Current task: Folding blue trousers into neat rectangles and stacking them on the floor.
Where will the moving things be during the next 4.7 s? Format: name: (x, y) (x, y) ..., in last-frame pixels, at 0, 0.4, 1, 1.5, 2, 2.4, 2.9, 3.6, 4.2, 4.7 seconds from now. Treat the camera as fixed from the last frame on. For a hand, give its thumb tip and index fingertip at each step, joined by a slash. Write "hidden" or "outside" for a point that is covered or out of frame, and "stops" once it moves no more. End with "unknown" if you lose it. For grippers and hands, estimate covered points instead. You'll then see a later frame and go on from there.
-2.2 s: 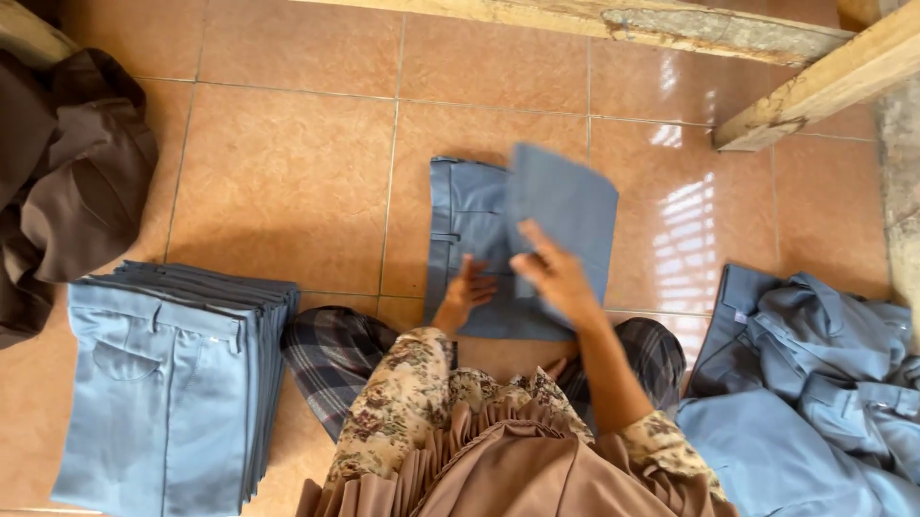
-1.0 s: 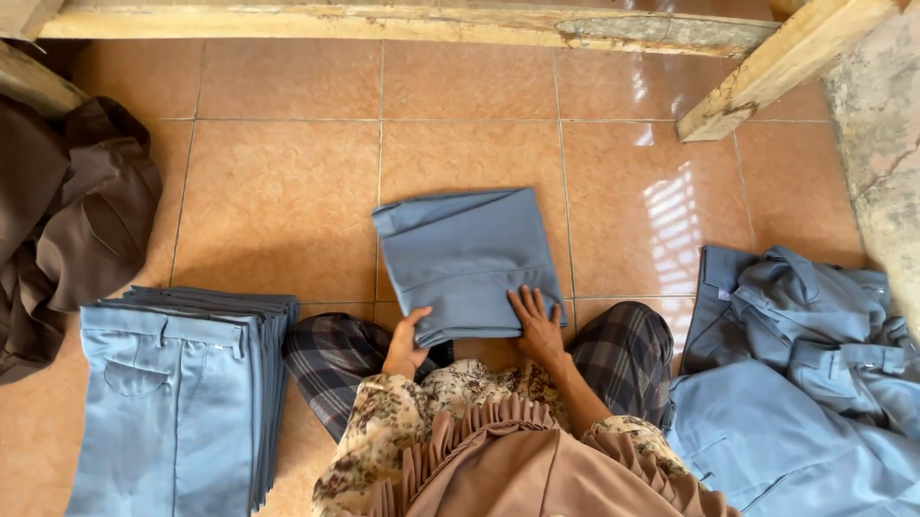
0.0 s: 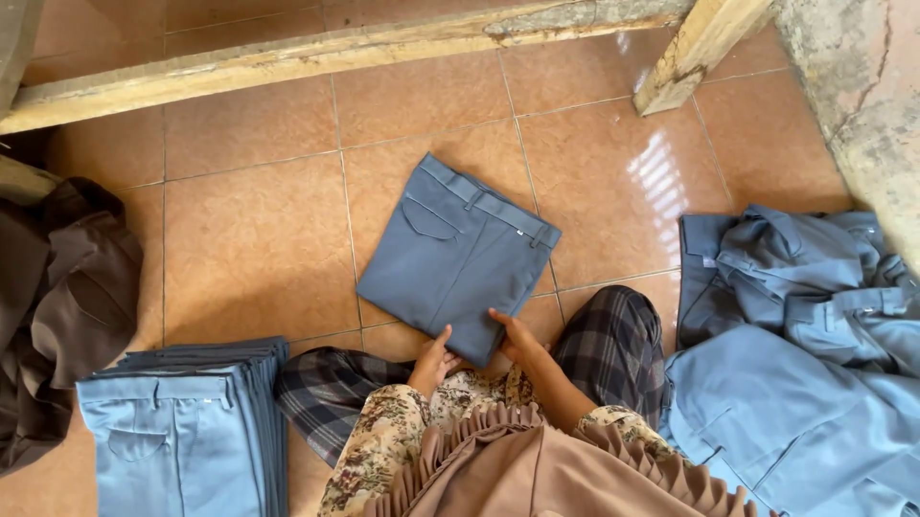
blue trousers: (459, 258) (449, 274) (327, 288) (145, 500) (177, 488) (177, 488) (136, 491) stops
left hand: (452, 322)/(440, 335) (430, 334)/(415, 329) (231, 381)/(229, 345) outside outside outside (142, 511)/outside (322, 299)/(283, 283) (552, 276)/(537, 243) (708, 405)/(721, 371)
right hand: (489, 304)/(500, 315) (533, 260)/(538, 265) (376, 215)/(376, 192) (181, 421)/(189, 382) (218, 427)/(222, 394) (226, 420)/(223, 389) (186, 460)/(153, 434) (354, 288)/(354, 253) (573, 276)/(598, 253) (775, 420)/(815, 420)

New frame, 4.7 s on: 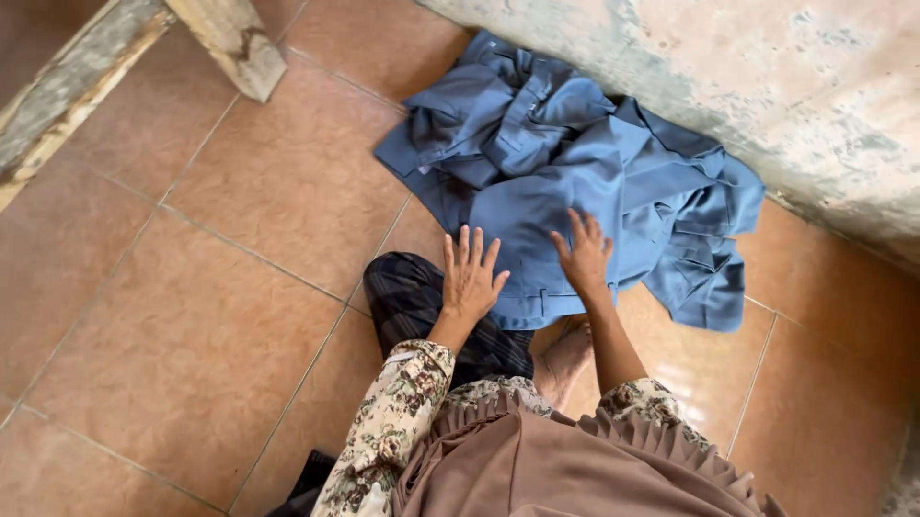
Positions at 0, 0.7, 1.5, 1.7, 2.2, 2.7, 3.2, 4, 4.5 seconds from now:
blue trousers: (575, 223) (571, 201) (545, 202) (549, 202) (532, 187) (477, 177) (330, 126) (246, 364) (196, 428)
left hand: (507, 273)/(493, 242) (546, 298)/(516, 227) (422, 218)/(423, 221) (418, 213)/(422, 192) (433, 199)/(432, 191) (303, 162)/(281, 159) (117, 250)/(112, 221) outside (212, 491)/(204, 477)
right hand: (551, 235)/(569, 210) (573, 217)/(577, 202) (574, 285)/(548, 262) (546, 266)/(523, 256) (436, 195)/(431, 175) (486, 190)/(506, 170) (394, 112)/(382, 109) (263, 400)/(255, 398) (225, 467)/(201, 466)

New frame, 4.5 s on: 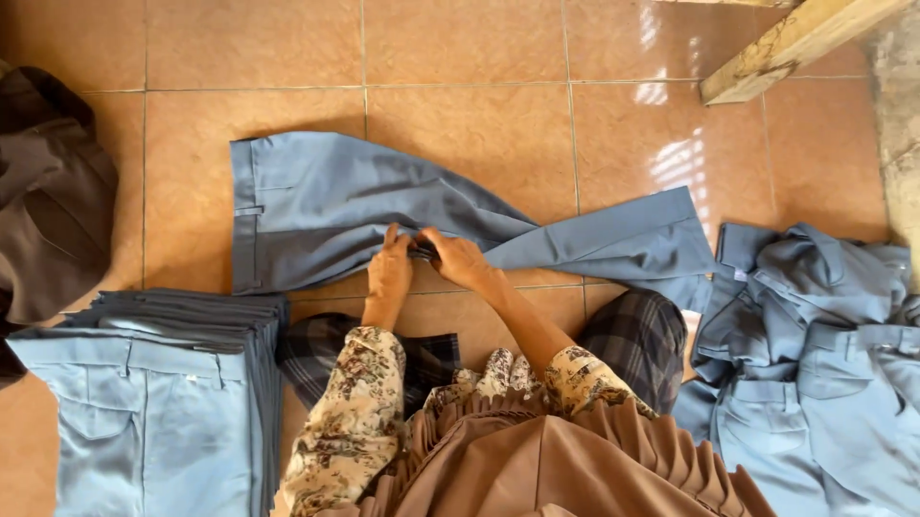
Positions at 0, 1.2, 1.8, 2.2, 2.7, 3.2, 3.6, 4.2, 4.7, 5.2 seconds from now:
blue trousers: (438, 215) (402, 224) (392, 224) (395, 225) (391, 223) (395, 230) (472, 223) (447, 219) (428, 220) (506, 221)
left hand: (401, 259)/(409, 246) (244, 275)/(249, 260) (401, 284)/(405, 272) (390, 273)/(386, 270) (388, 280)/(389, 278) (399, 298)/(394, 286) (503, 295)/(505, 259) (474, 235)/(489, 236) (440, 261)/(433, 236) (513, 273)/(514, 252)
right hand: (433, 261)/(426, 243) (584, 281)/(569, 272) (581, 268)/(600, 253) (599, 267)/(613, 246) (568, 270)/(598, 262) (575, 264)/(591, 258) (710, 232)/(718, 212) (531, 209)/(551, 184) (570, 256)/(598, 240) (643, 212)/(655, 194)

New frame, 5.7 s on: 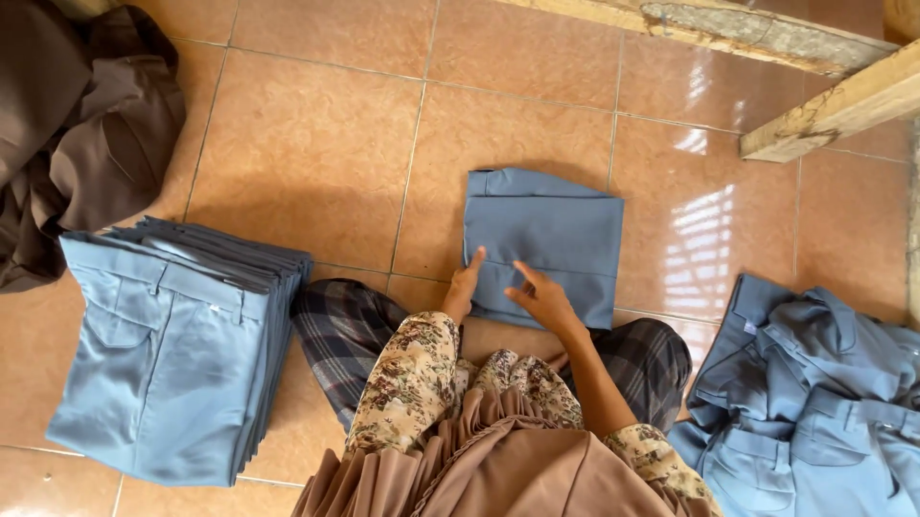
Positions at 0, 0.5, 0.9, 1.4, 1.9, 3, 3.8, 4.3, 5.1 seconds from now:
blue trousers: (542, 247) (541, 250) (502, 260) (535, 229) (532, 243) (536, 244) (464, 234) (173, 375) (191, 391)
left hand: (482, 250)/(469, 269) (487, 279)/(463, 275) (468, 280)/(454, 279) (559, 251)/(548, 230) (484, 300)/(467, 297) (510, 297)/(475, 303) (391, 291)/(386, 260) (178, 486)/(139, 482) (202, 487)/(164, 493)
right hand: (509, 294)/(518, 264) (534, 336)/(558, 283) (541, 333)/(533, 284) (524, 324)/(523, 313) (580, 292)/(595, 291) (593, 268)/(608, 275) (542, 187)/(543, 185) (234, 321)/(261, 270) (256, 353)/(269, 307)

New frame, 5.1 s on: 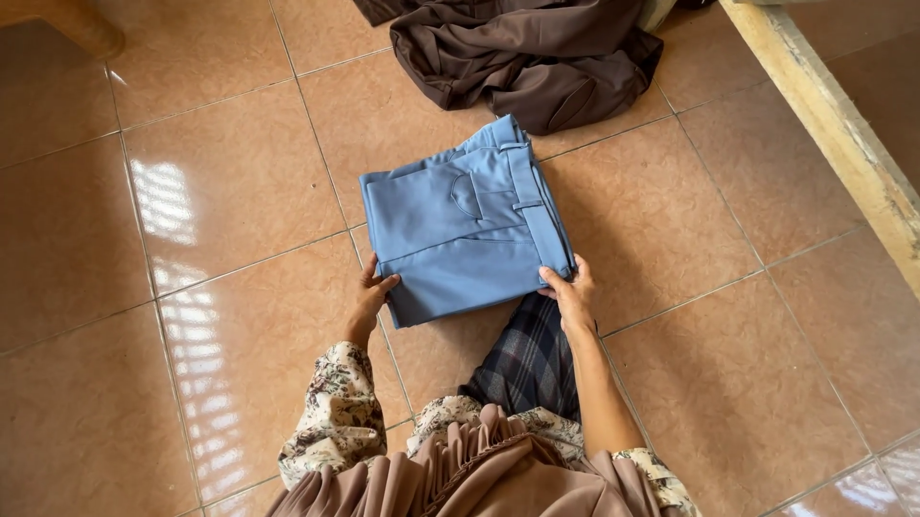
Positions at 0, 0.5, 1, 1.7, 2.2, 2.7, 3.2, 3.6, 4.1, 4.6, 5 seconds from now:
left hand: (396, 278)/(375, 252) (469, 256)/(458, 220) (565, 248)/(561, 213) (735, 373)/(753, 343) outside outside outside outside outside outside outside
right hand: (542, 267)/(571, 254) (533, 257)/(551, 224) (575, 260)/(598, 229) (741, 393)/(787, 391) outside outside outside outside outside outside outside

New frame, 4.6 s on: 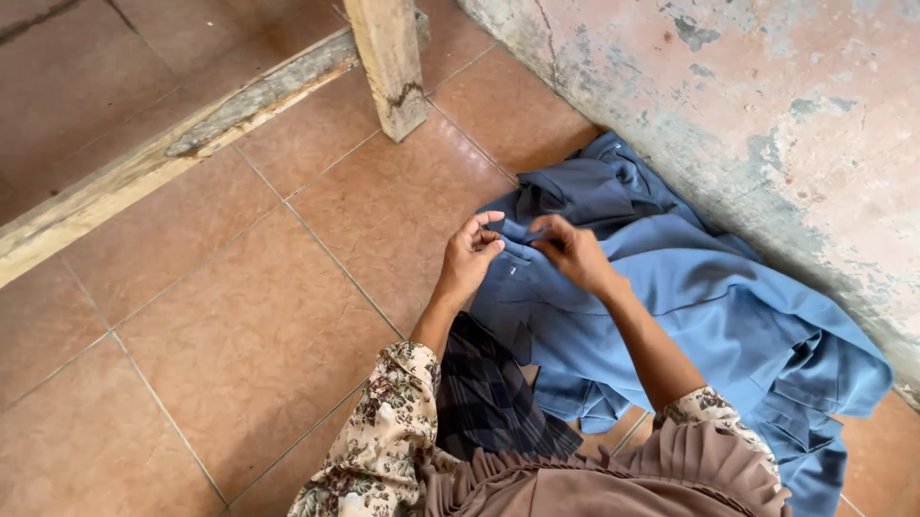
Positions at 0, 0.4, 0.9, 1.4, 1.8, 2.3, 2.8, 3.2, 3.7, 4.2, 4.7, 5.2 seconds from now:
blue trousers: (654, 302) (645, 313) (614, 304) (462, 181) (354, 292) (266, 389) (210, 427) (167, 464) (60, 486) (209, 452) (207, 442) (209, 438)
left hand: (501, 246)/(501, 215) (495, 280)/(497, 227) (423, 240)/(425, 217) (202, 213)/(205, 204) (206, 420)/(211, 429) outside (220, 453)/(241, 453) outside/(121, 495) outside outside (293, 466)/(289, 461) (291, 462)/(286, 462)
right hand: (534, 245)/(534, 228) (506, 273)/(500, 266) (602, 267)/(616, 257) (553, 129)/(548, 121) (421, 304)/(420, 309) (306, 423)/(309, 425) (270, 449)/(271, 446) (372, 356)/(371, 357) (356, 272)/(319, 263) (437, 333)/(422, 332) (410, 338)/(418, 323) (415, 328)/(422, 314)

